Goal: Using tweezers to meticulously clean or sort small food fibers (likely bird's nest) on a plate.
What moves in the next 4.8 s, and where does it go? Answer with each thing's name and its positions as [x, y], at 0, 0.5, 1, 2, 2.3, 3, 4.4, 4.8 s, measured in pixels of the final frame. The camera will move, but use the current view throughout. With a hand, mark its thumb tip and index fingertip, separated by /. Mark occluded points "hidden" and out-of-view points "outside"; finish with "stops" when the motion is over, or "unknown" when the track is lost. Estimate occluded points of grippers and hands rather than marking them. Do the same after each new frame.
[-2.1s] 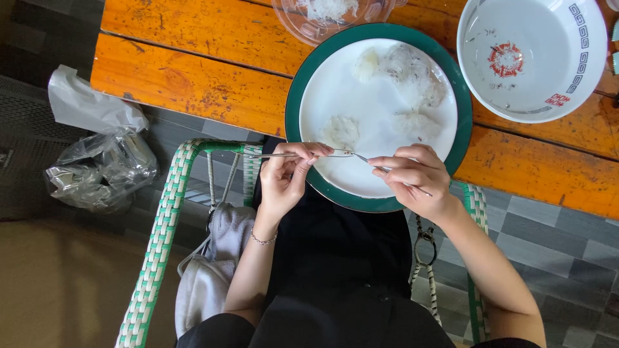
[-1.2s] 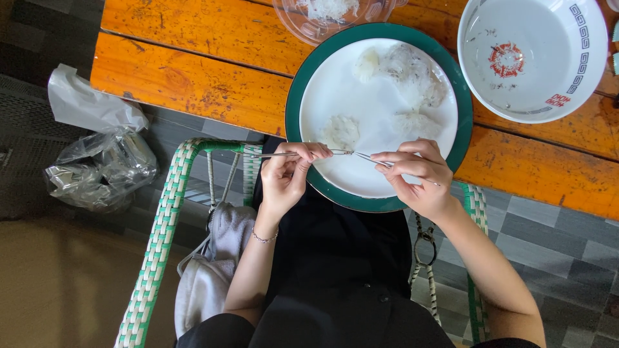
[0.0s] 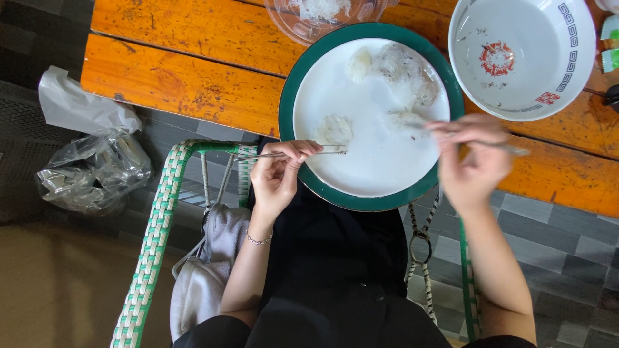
metal tweezers: [291, 154] [278, 150] [266, 146] [289, 157] [289, 157] [292, 161] [288, 148] [287, 147]
metal tweezers: [464, 138] [541, 104] [460, 152] [387, 176] [382, 180] [406, 153] [393, 171] [394, 171]
left hand: [300, 156]/[299, 158] [288, 151]/[284, 150] [282, 146]/[260, 146] [307, 157]/[296, 157] [307, 158]/[296, 158] [310, 162]/[298, 162] [305, 149]/[290, 148] [304, 149]/[289, 147]
right hand: [438, 129]/[449, 138] [523, 95]/[536, 105] [434, 145]/[451, 151] [370, 171]/[377, 181] [366, 174]/[373, 184] [388, 153]/[405, 156] [375, 167]/[384, 177] [375, 167]/[384, 177]

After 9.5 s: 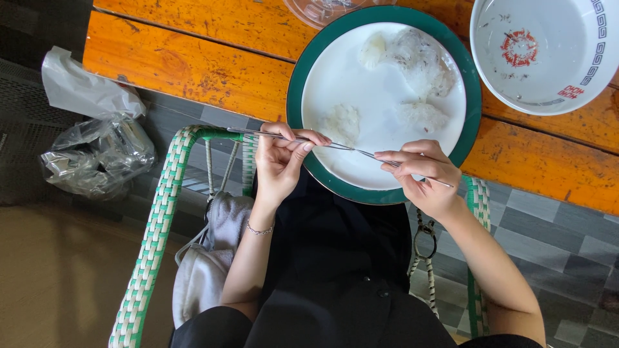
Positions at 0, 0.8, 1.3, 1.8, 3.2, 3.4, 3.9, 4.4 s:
metal tweezers: [290, 138] [288, 138] [293, 138] [291, 137] [276, 138] [280, 139] [284, 139] [285, 140]
metal tweezers: [404, 168] [425, 157] [581, 96] [583, 111] [391, 165] [395, 160] [398, 159] [395, 164]
left hand: [309, 143]/[292, 139] [308, 141]/[290, 139] [309, 142]/[293, 143] [308, 141]/[291, 142] [295, 141]/[279, 139] [299, 140]/[283, 138] [302, 142]/[288, 139] [303, 142]/[289, 140]
right hand: [384, 166]/[393, 175] [404, 150]/[416, 163] [574, 90]/[586, 104] [580, 109]/[603, 117] [372, 158]/[380, 171] [375, 153]/[383, 166] [377, 153]/[385, 165] [377, 159]/[385, 171]

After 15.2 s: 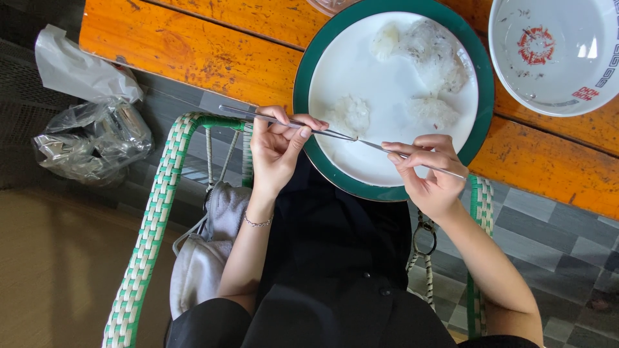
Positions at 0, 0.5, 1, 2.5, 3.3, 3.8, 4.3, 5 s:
metal tweezers: [412, 159] [409, 160] [409, 159] [553, 129] [600, 102] [406, 165] stops
right hand: [393, 155]/[403, 166] [391, 155]/[402, 167] [390, 155]/[400, 166] [526, 116]/[548, 131] [603, 98]/[599, 100] [390, 158]/[397, 172] [387, 156]/[394, 167] [385, 158]/[394, 169]

